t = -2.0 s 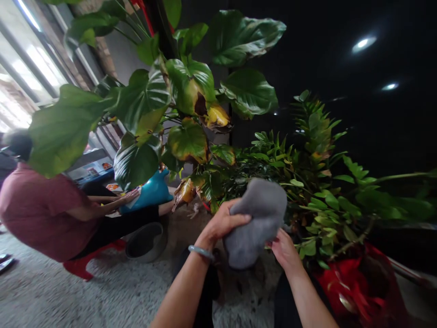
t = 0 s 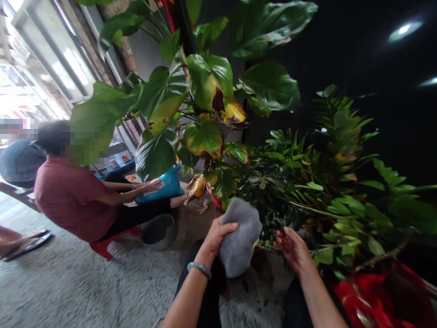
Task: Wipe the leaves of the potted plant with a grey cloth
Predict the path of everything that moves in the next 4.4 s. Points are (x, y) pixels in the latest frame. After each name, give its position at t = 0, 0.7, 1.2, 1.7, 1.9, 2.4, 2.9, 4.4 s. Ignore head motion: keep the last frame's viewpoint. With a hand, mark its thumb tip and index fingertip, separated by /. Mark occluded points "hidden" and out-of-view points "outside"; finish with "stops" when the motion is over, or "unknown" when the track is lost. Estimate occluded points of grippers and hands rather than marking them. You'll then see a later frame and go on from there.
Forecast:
grey cloth: (240, 237) (226, 185) (229, 193) (228, 209) (235, 197) (254, 251) (250, 238) (272, 242)
left hand: (238, 222)/(236, 218) (225, 185)/(221, 181) (229, 189)/(225, 185) (226, 202)/(222, 198) (234, 198)/(229, 195) (252, 237)/(249, 231) (252, 226)/(248, 216) (276, 234)/(274, 222)
right hand: (282, 228)/(284, 231) (281, 228)/(282, 230) (281, 228)/(283, 230) (282, 228)/(284, 232) (280, 228)/(282, 231) (264, 231)/(261, 226) (299, 217)/(304, 219) (292, 228)/(295, 236)

